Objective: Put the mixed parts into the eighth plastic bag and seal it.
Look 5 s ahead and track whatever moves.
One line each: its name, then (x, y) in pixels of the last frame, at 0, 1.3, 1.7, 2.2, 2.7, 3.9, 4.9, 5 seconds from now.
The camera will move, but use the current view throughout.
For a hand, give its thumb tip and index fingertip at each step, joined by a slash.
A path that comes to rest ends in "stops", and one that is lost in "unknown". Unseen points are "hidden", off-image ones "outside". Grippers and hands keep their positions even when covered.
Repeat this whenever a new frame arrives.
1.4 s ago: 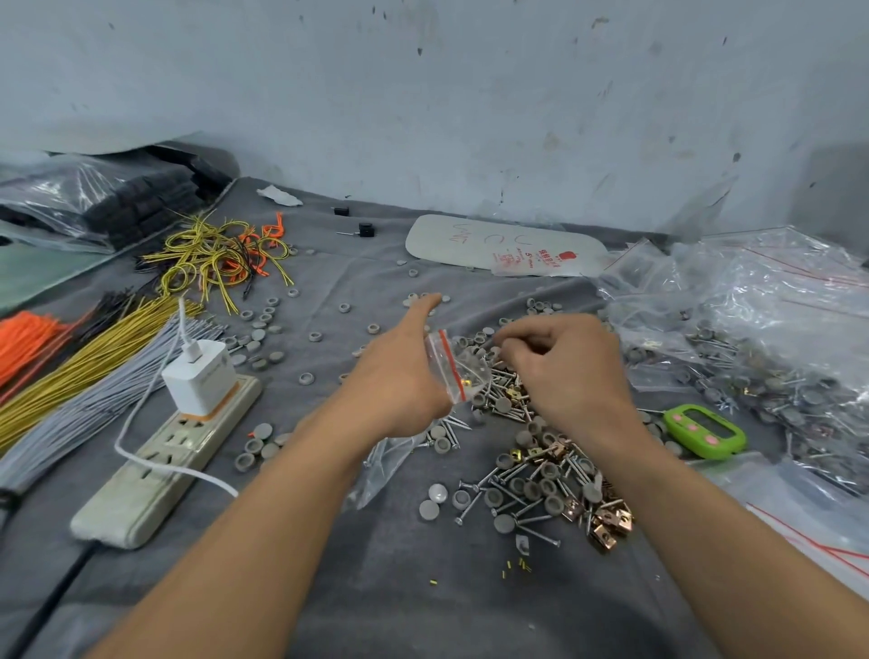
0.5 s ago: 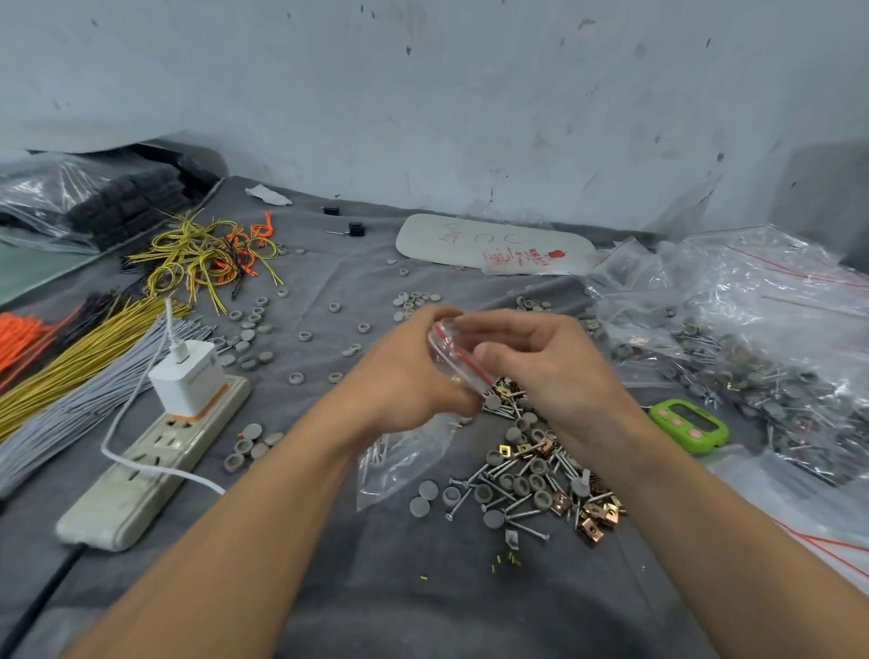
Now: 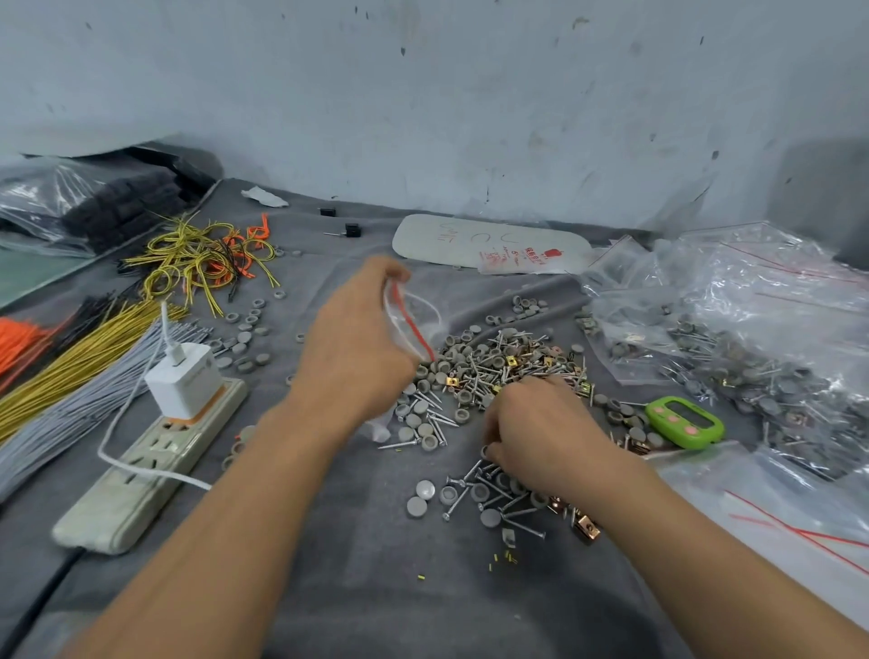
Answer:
clear zip bag with red strip: (411, 333) (390, 317) (457, 368) (476, 373) (451, 332) (466, 346) (464, 338) (464, 338)
left hand: (418, 354)/(409, 276) (402, 297)/(383, 250) (466, 394)/(463, 314) (484, 406)/(491, 341) (481, 372)/(480, 324) (480, 381)/(484, 321) (476, 379)/(476, 310) (478, 379)/(476, 306)
right hand: (480, 438)/(490, 435) (512, 417)/(506, 429) (506, 392)/(504, 397) (515, 349)/(505, 343) (504, 414)/(510, 415) (511, 420)/(543, 421) (530, 407)/(518, 410) (531, 413)/(519, 409)

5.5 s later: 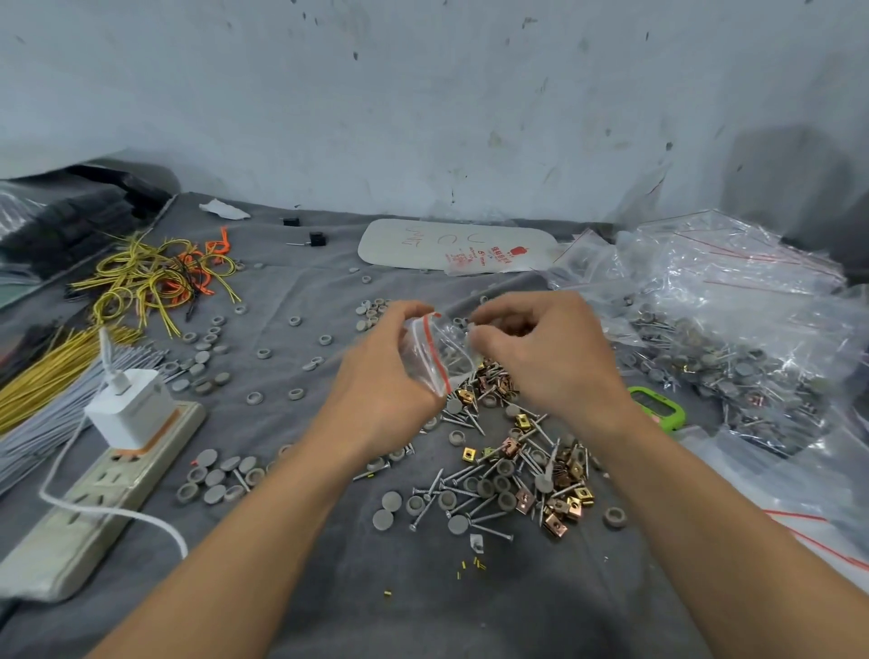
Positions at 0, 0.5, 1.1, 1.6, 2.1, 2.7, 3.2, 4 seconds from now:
clear zip bag with red strip: (434, 356) (422, 339) (429, 346) (439, 355) (414, 339) stops
left hand: (451, 388)/(442, 314) (435, 384)/(428, 312) (448, 388)/(437, 304) (453, 397)/(449, 320) (443, 369)/(415, 295) (425, 361)/(399, 286) (429, 364)/(402, 280) (428, 372)/(405, 286)
right hand: (465, 330)/(464, 323) (467, 385)/(461, 393) (444, 330)/(445, 323) (569, 417)/(560, 415) (608, 379)/(572, 367) (552, 388)/(534, 382) (548, 397)/(542, 382) (550, 415)/(539, 414)

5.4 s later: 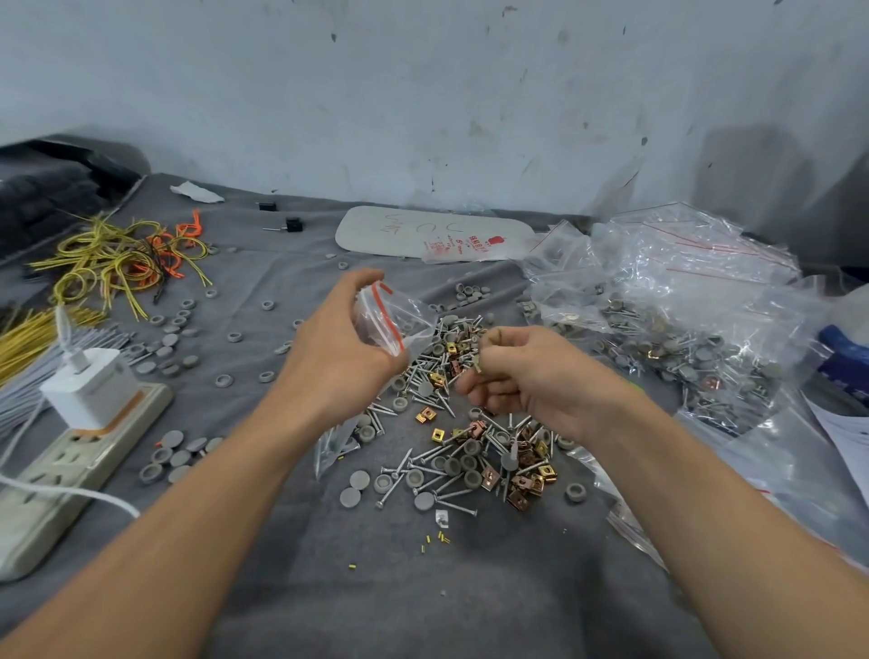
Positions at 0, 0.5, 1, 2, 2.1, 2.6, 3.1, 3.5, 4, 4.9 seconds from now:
clear zip bag with red strip: (391, 327) (390, 327) (397, 331) (425, 354) (429, 353) (350, 367) (295, 302) (425, 356) (331, 337) (387, 319)
left hand: (402, 360)/(392, 275) (400, 361)/(385, 275) (400, 362)/(393, 276) (454, 383)/(443, 309) (455, 379)/(442, 322) (361, 302)/(383, 293) (307, 263)/(306, 235) (417, 384)/(426, 304) (350, 309)/(332, 271) (414, 334)/(381, 263)
right hand: (474, 372)/(479, 360) (476, 364)/(465, 356) (476, 380)/(476, 388) (442, 342)/(427, 329) (449, 323)/(439, 320) (475, 372)/(454, 389) (455, 398)/(460, 398) (453, 331)/(429, 324) (426, 357)/(404, 354) (438, 325)/(439, 315)

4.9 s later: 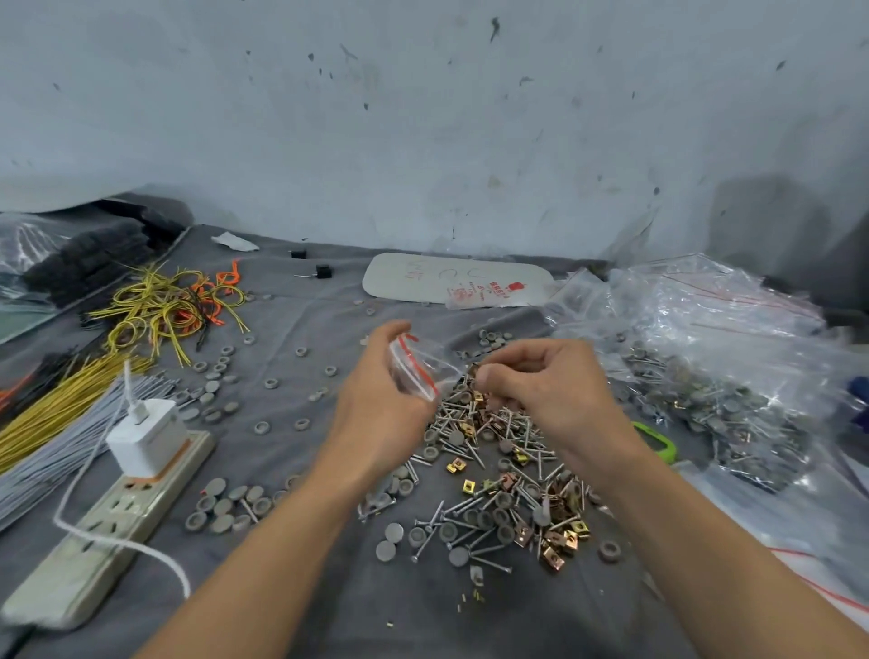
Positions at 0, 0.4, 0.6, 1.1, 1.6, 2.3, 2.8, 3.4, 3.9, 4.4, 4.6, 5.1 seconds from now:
clear zip bag with red strip: (424, 374) (387, 400) (332, 378) (323, 373) (339, 356) (442, 402) (444, 391) (390, 374) (397, 368) (444, 389) (432, 375) (403, 363)
left hand: (449, 388)/(418, 321) (408, 386)/(403, 346) (339, 358)/(335, 329) (330, 355)/(297, 294) (345, 364)/(324, 301) (449, 429)/(451, 355) (460, 433)/(453, 346) (423, 389)/(395, 322) (423, 397)/(401, 323) (460, 429)/(456, 337) (457, 403)/(433, 328) (417, 392)/(402, 327)
right hand: (473, 381)/(474, 373) (491, 320)/(480, 327) (423, 386)/(419, 396) (397, 394)/(391, 396) (439, 394)/(426, 403) (482, 422)/(472, 415) (526, 351)/(509, 330) (486, 406)/(477, 397) (505, 403)/(500, 397) (461, 383)/(453, 364) (494, 347)/(483, 331) (501, 416)/(498, 422)

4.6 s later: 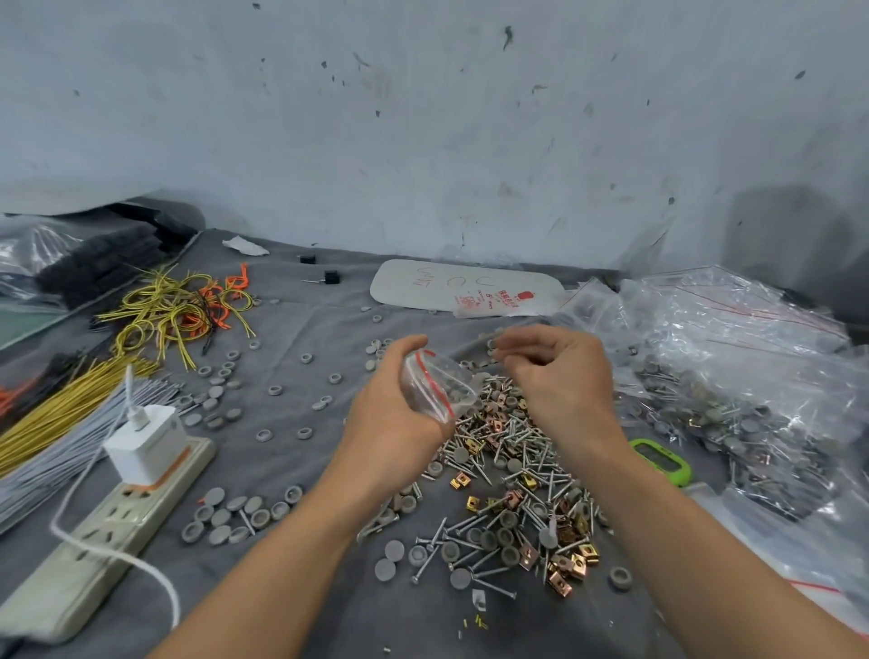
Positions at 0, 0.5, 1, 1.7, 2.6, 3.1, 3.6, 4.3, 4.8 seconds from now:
clear zip bag with red strip: (436, 387) (406, 374) (448, 400) (454, 465) (473, 434) (466, 438) stops
left hand: (461, 417)/(438, 339) (420, 405)/(406, 337) (466, 431)/(454, 344) (469, 417)/(501, 377) (439, 370)/(444, 378) (432, 375)/(437, 382) (477, 386)/(475, 383) (468, 383)/(466, 386) (434, 360)/(460, 372)
right hand: (500, 360)/(489, 343) (507, 429)/(503, 437) (485, 401)/(476, 374) (480, 421)/(474, 382) (541, 390)/(547, 397) (524, 383)/(524, 385) (503, 391)/(508, 394) (504, 391)/(514, 398) (508, 389)/(506, 383)

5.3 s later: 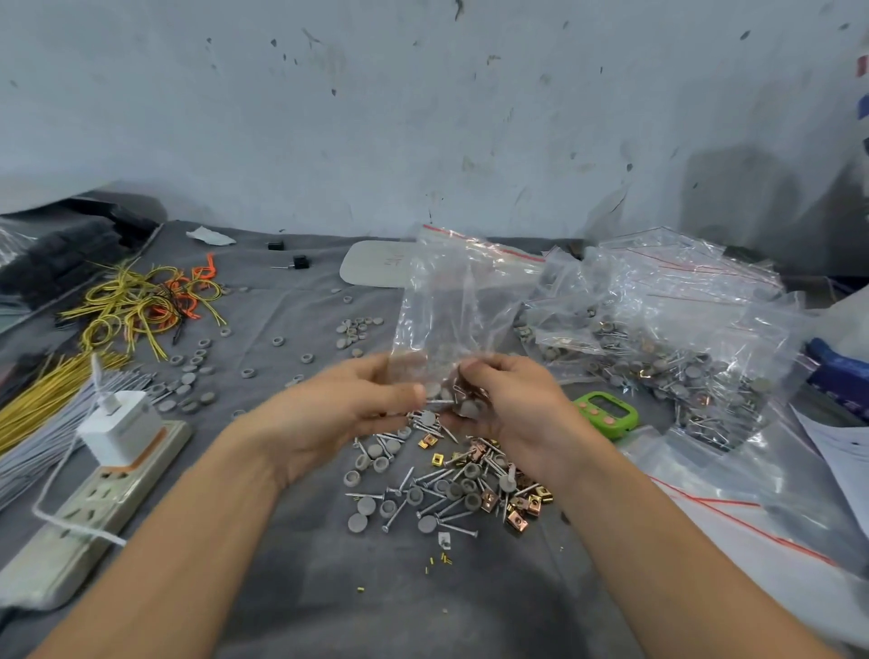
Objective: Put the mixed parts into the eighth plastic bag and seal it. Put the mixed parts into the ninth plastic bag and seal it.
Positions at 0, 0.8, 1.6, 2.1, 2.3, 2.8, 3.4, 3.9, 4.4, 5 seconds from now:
clear zip bag with red strip: (459, 323) (462, 361) (601, 321) (691, 345) (690, 345) (704, 367) stops
clear zip bag with red strip: (747, 530) (747, 530) (747, 530) (745, 419) (745, 470) (785, 522) (782, 465) (703, 377) (617, 395) (447, 375)
left hand: (436, 397)/(431, 359) (453, 399)/(456, 398) (580, 360)/(581, 361) (630, 392)/(634, 369) (655, 434)/(651, 437) (708, 508)/(695, 470) (623, 431)/(652, 433) (561, 365)/(551, 355) (431, 337)/(454, 366) (354, 393)/(382, 388)
right hand: (457, 367)/(448, 378) (470, 369)/(467, 385) (614, 348)/(609, 332) (731, 340)/(723, 299) (715, 347)/(686, 327) (674, 432)/(650, 367) (716, 378)/(707, 400) (649, 414)/(640, 417) (516, 364)/(525, 369) (502, 380)/(498, 376)

